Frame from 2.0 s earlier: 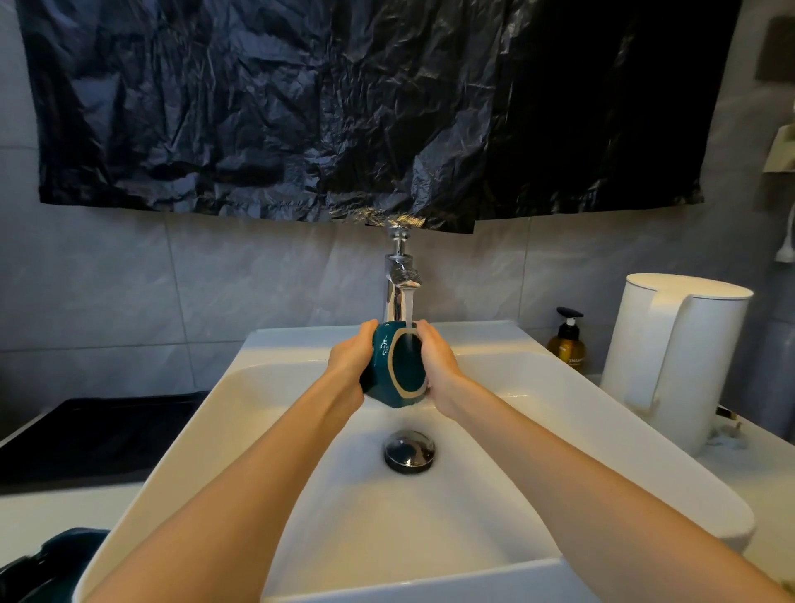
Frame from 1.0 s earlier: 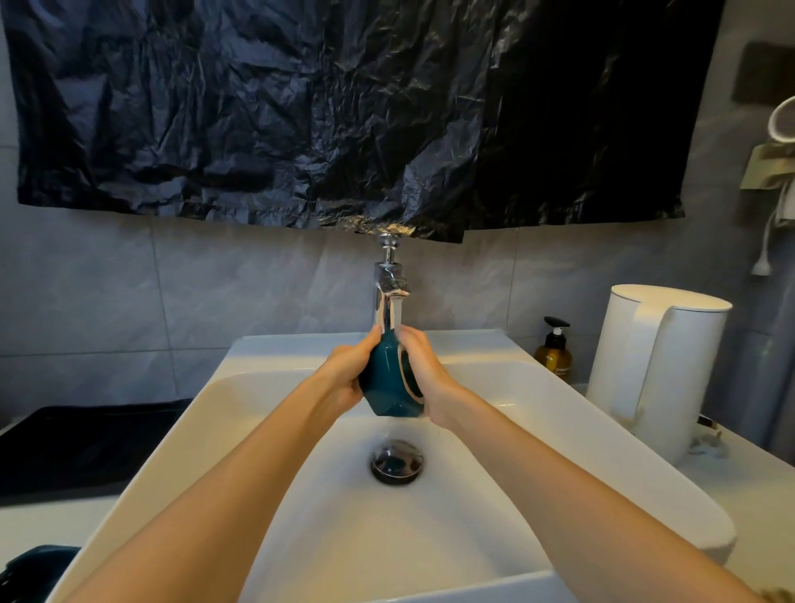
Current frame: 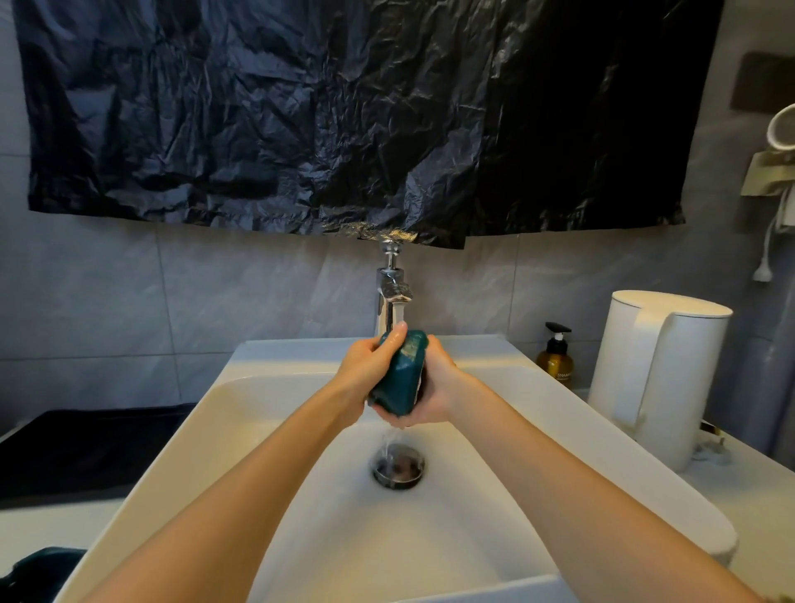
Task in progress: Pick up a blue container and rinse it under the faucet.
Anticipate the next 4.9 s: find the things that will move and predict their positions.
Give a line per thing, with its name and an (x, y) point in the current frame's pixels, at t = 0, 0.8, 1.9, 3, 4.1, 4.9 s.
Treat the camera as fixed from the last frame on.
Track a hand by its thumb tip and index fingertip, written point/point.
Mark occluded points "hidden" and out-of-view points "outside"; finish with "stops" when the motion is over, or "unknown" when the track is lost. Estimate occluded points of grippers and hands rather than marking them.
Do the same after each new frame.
teal faceted ceramic container: (400, 372) (380, 360) (378, 363) (379, 356) (383, 369) (385, 369)
left hand: (404, 320)/(412, 347) (360, 312)/(377, 334) (364, 313)/(383, 337) (359, 312)/(379, 330) (365, 318)/(387, 341) (367, 318)/(385, 342)
right hand: (412, 335)/(377, 368) (374, 331)/(391, 323) (367, 345)/(383, 330) (359, 346)/(388, 319) (360, 351)/(388, 328) (365, 345)/(389, 328)

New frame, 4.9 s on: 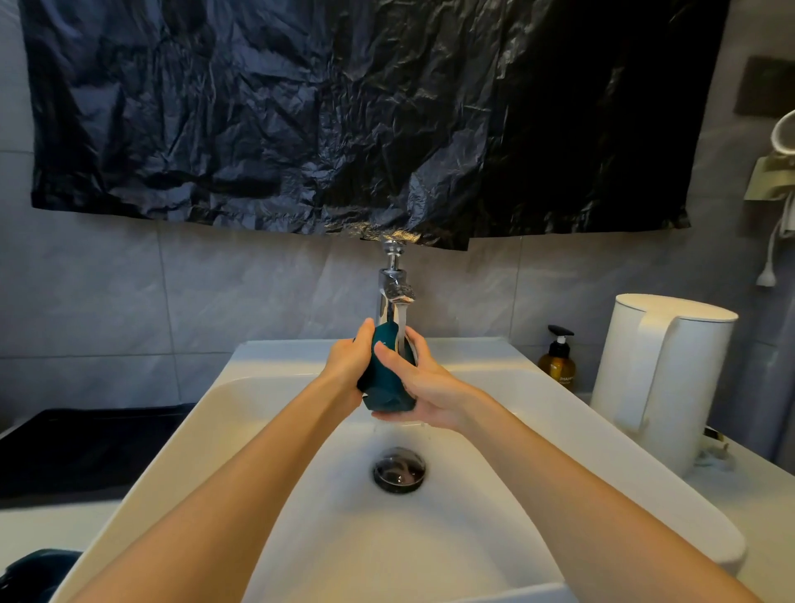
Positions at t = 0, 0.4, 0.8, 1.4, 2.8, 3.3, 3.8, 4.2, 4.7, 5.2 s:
teal faceted ceramic container: (386, 370) (382, 366) (370, 365) (383, 374) (394, 373) (408, 366) (400, 391) (399, 386) (392, 373) (396, 379)
left hand: (369, 319)/(387, 343) (363, 322)/(377, 343) (356, 332)/(367, 344) (367, 338)/(375, 352) (399, 360)/(407, 371) (388, 365)/(397, 350) (388, 389)/(388, 385) (382, 373)/(389, 359) (377, 355)/(374, 344) (381, 354)/(384, 346)
right hand: (367, 346)/(391, 329) (369, 335)/(379, 323) (391, 352)/(377, 331) (389, 339)/(376, 348) (426, 382)/(413, 358) (422, 367)/(435, 347) (419, 403)/(420, 377) (418, 365)/(423, 370) (409, 274)/(392, 228) (428, 305)/(413, 271)

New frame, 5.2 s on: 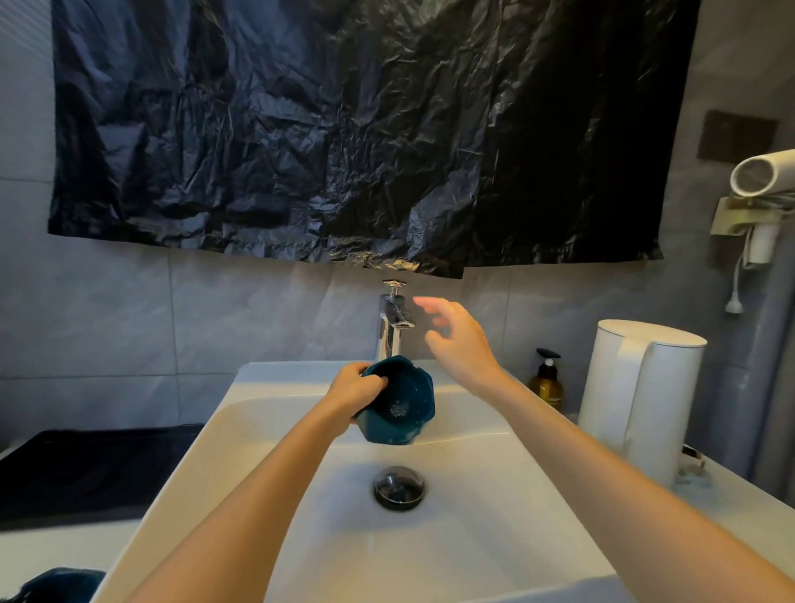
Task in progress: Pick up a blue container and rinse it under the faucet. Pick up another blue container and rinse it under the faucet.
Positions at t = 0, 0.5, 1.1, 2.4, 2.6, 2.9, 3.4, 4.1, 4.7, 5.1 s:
teal faceted ceramic container: (396, 400) (425, 410) (433, 385) (191, 432) (6, 515) outside outside outside stops
teal faceted ceramic container: (60, 587) (60, 587) (60, 587) (60, 587) (60, 587) (60, 587) (60, 587) (60, 587) outside outside
left hand: (382, 376)/(385, 369) (421, 399)/(427, 366) (438, 409)/(438, 352) (159, 417)/(157, 438) outside outside outside outside outside outside
right hand: (428, 330)/(414, 298) (438, 398)/(435, 391) (448, 385)/(455, 355) (187, 512)/(196, 469) outside outside unknown

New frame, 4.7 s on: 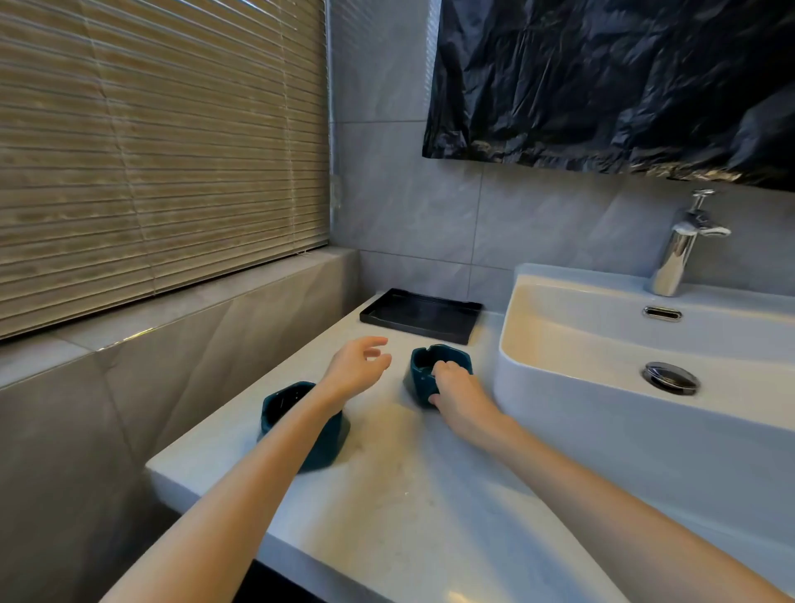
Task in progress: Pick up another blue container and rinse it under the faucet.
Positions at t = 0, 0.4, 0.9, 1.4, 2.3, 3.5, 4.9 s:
teal faceted ceramic container: (436, 374) (405, 346) (508, 294) (678, 311) (685, 293) (684, 304) (670, 317)
left hand: (387, 354)/(386, 337) (394, 324)/(386, 327) (497, 267)/(502, 273) (675, 293)/(683, 285) (682, 270)/(677, 279) (682, 275)/(677, 296) (664, 291)/(666, 282)
right hand: (435, 389)/(437, 380) (405, 366)/(407, 354) (576, 245)/(567, 248) (737, 298)/(714, 304) (709, 198)/(701, 188) (725, 269)/(705, 291) (693, 337)/(680, 321)

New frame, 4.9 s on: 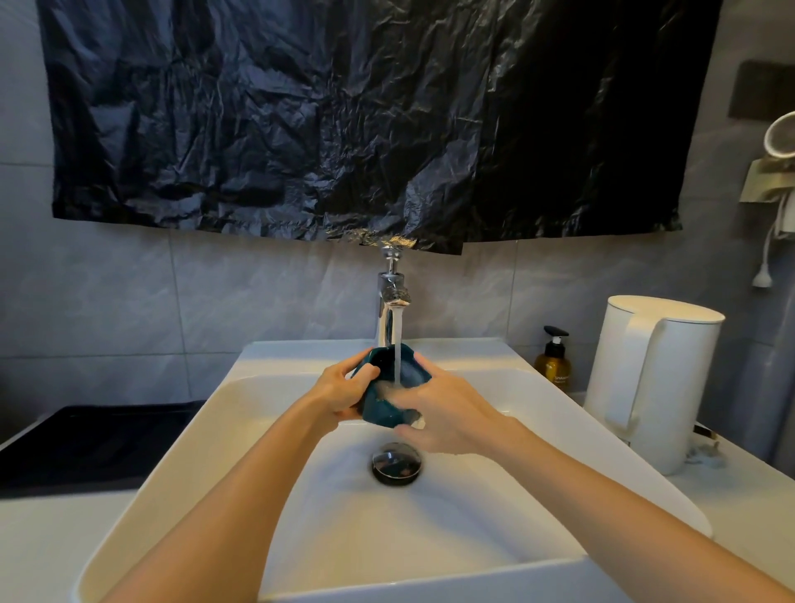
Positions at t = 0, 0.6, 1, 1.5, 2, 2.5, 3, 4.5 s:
left hand: (374, 366)/(379, 352) (379, 367)/(388, 359) (375, 359)/(374, 338) (377, 357)/(376, 336) (377, 358)/(378, 336) (370, 355)/(372, 340) (373, 365)/(382, 367) (377, 365)/(385, 343)
right hand: (399, 419)/(388, 401) (388, 428)/(382, 385) (398, 410)/(385, 403) (402, 415)/(392, 401) (430, 404)/(415, 394) (383, 410)/(374, 394) (376, 428)/(367, 391) (420, 371)/(420, 352)

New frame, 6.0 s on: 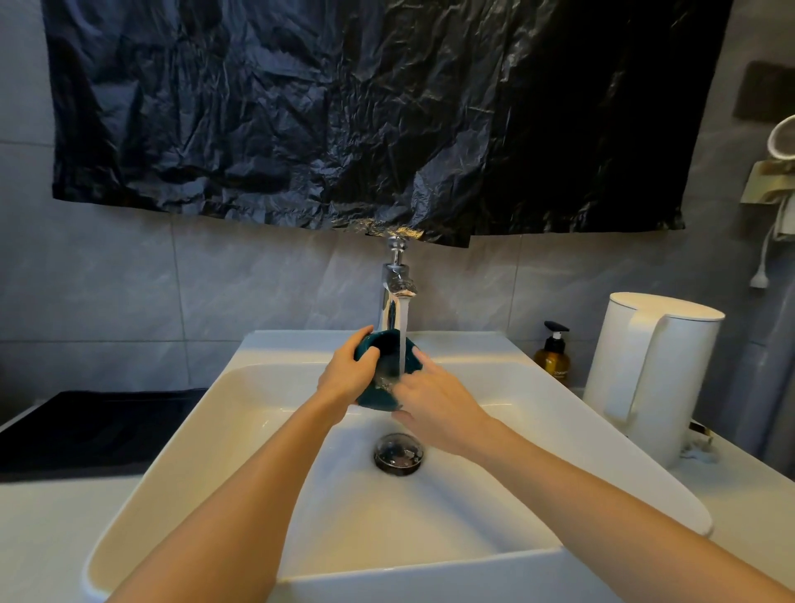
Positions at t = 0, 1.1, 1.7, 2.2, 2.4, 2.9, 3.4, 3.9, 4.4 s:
teal faceted ceramic container: (386, 368) (383, 366) (397, 356) (379, 369) (385, 372) (382, 369) (387, 364) (373, 372) (394, 358)
left hand: (371, 344)/(371, 323) (367, 340)/(372, 324) (387, 349)/(370, 323) (359, 343)/(358, 325) (370, 347)/(367, 327) (365, 349)/(361, 329) (372, 352)/(369, 329) (356, 351)/(365, 333) (380, 348)/(377, 325)
right hand: (395, 403)/(392, 391) (390, 396)/(390, 386) (371, 386)/(378, 377) (380, 404)/(373, 402) (388, 410)/(388, 405) (368, 405)/(364, 395) (371, 398)/(376, 392) (385, 402)/(391, 396) (372, 394)/(378, 390)

